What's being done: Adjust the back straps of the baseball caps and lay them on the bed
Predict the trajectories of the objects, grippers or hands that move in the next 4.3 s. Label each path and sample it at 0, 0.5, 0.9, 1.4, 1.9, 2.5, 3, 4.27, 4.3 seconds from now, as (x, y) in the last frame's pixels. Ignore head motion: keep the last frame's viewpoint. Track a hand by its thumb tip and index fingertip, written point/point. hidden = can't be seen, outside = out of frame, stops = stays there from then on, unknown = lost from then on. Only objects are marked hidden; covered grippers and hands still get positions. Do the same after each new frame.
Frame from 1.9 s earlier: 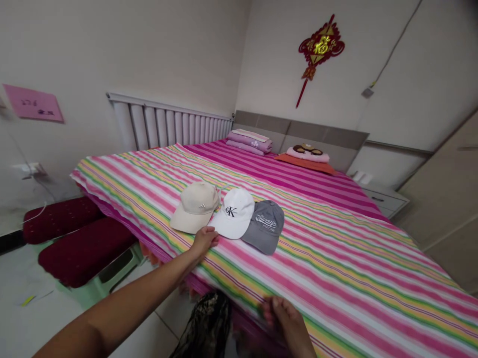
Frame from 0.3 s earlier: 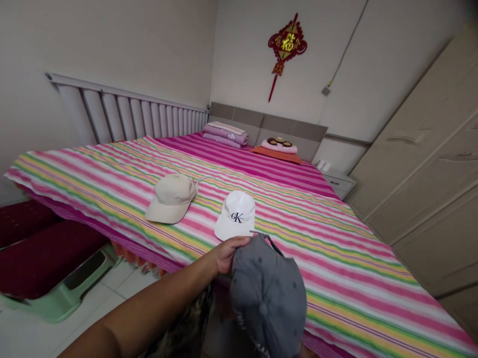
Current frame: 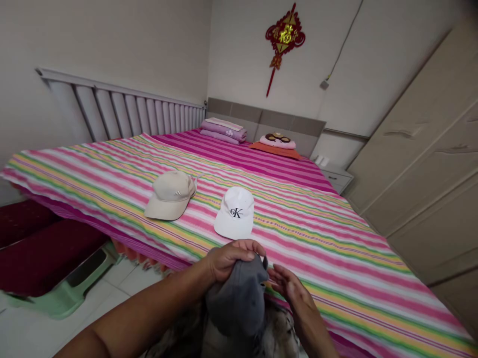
gray baseball cap: (239, 300) (246, 315) (241, 321) (231, 312) (233, 309) (239, 309) (240, 318) stops
left hand: (255, 257)/(263, 255) (253, 273)/(257, 265) (253, 275)/(253, 271) (254, 274)/(249, 269) (257, 270)/(251, 270) (254, 268)/(253, 272) (254, 276)/(256, 279) (255, 273)/(251, 274) (255, 273)/(250, 274)
right hand: (286, 280)/(274, 267) (260, 276)/(261, 278) (261, 281)/(256, 269) (258, 278)/(248, 262) (260, 274)/(256, 279) (266, 272)/(262, 275) (266, 272)/(263, 287) (271, 267)/(266, 267) (272, 266)/(266, 262)

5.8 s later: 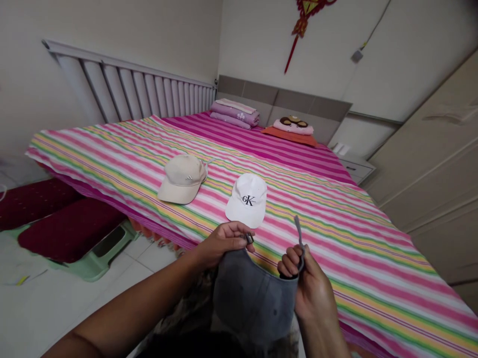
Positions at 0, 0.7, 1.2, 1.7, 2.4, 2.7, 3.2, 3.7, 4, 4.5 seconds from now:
gray baseball cap: (254, 298) (233, 275) (185, 260) (194, 264) (181, 134) (181, 171) (178, 178) stops
white CK baseball cap: (247, 200) (247, 200) (247, 200) (247, 200) (247, 200) (247, 200) (247, 200) (246, 199) (249, 198) (260, 273)
left hand: (246, 244)/(251, 234) (220, 260)/(214, 252) (185, 211)/(185, 203) (165, 275)/(178, 285) (157, 140)/(164, 130) (163, 172)/(166, 167) (158, 187)/(158, 181) (166, 201)/(162, 196) (211, 214)/(219, 220) (237, 229)/(242, 223)
right hand: (305, 242)/(301, 255) (257, 222)/(248, 231) (210, 278)/(201, 264) (214, 226)/(213, 226) (230, 260)/(226, 266) (234, 265)/(232, 268) (235, 251)/(234, 256) (252, 218)/(256, 222) (255, 219)/(258, 215) unknown

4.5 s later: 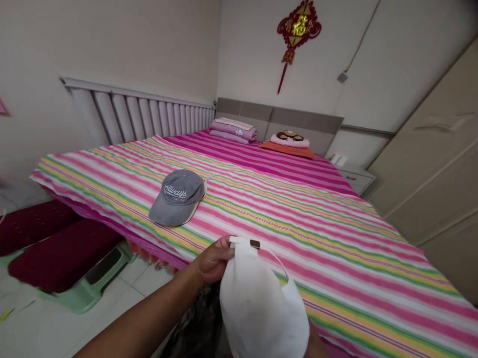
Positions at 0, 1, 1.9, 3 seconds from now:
white CK baseball cap: (261, 306) outside outside (234, 287)
left hand: (236, 254)/(241, 246) (277, 310)/(273, 307) (253, 269)/(250, 270) (198, 343)/(214, 316)

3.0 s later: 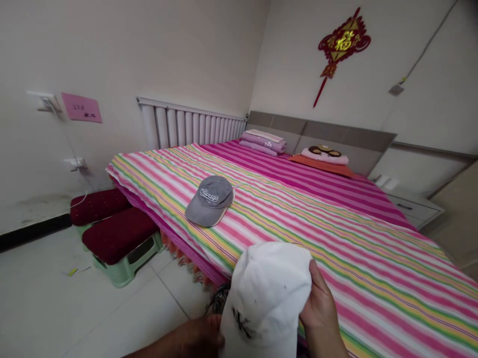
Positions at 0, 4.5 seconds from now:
white CK baseball cap: (267, 298) (237, 213)
left hand: (224, 345)/(239, 323) (224, 232)/(223, 223)
right hand: (309, 255)/(294, 249) (273, 325)/(265, 327)

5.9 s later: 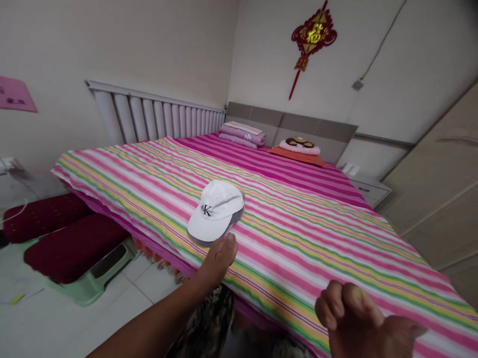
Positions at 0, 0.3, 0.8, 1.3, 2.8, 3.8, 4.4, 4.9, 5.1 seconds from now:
white CK baseball cap: (216, 209) (216, 209) (214, 206) (234, 189) outside outside outside stops
left hand: (232, 232)/(228, 262) (209, 240)/(208, 249) (196, 228)/(194, 230) (219, 233)/(217, 222) (245, 287)/(245, 290) (274, 303)/(271, 303) (284, 314)/(280, 312) (280, 311)/(274, 306) (277, 305)/(273, 308)
right hand: (428, 321)/(359, 320) (285, 303)/(284, 284) unknown

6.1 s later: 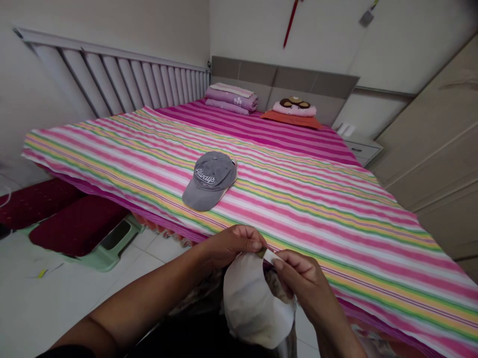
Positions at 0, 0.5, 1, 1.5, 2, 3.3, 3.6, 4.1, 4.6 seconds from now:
left hand: (262, 246)/(260, 249) (265, 254)/(259, 254) (262, 263)/(261, 252) (264, 270)/(265, 254) (265, 270)/(266, 254) (262, 270)/(261, 255) (255, 261)/(256, 247) (259, 262)/(257, 247) (263, 270)/(263, 256)

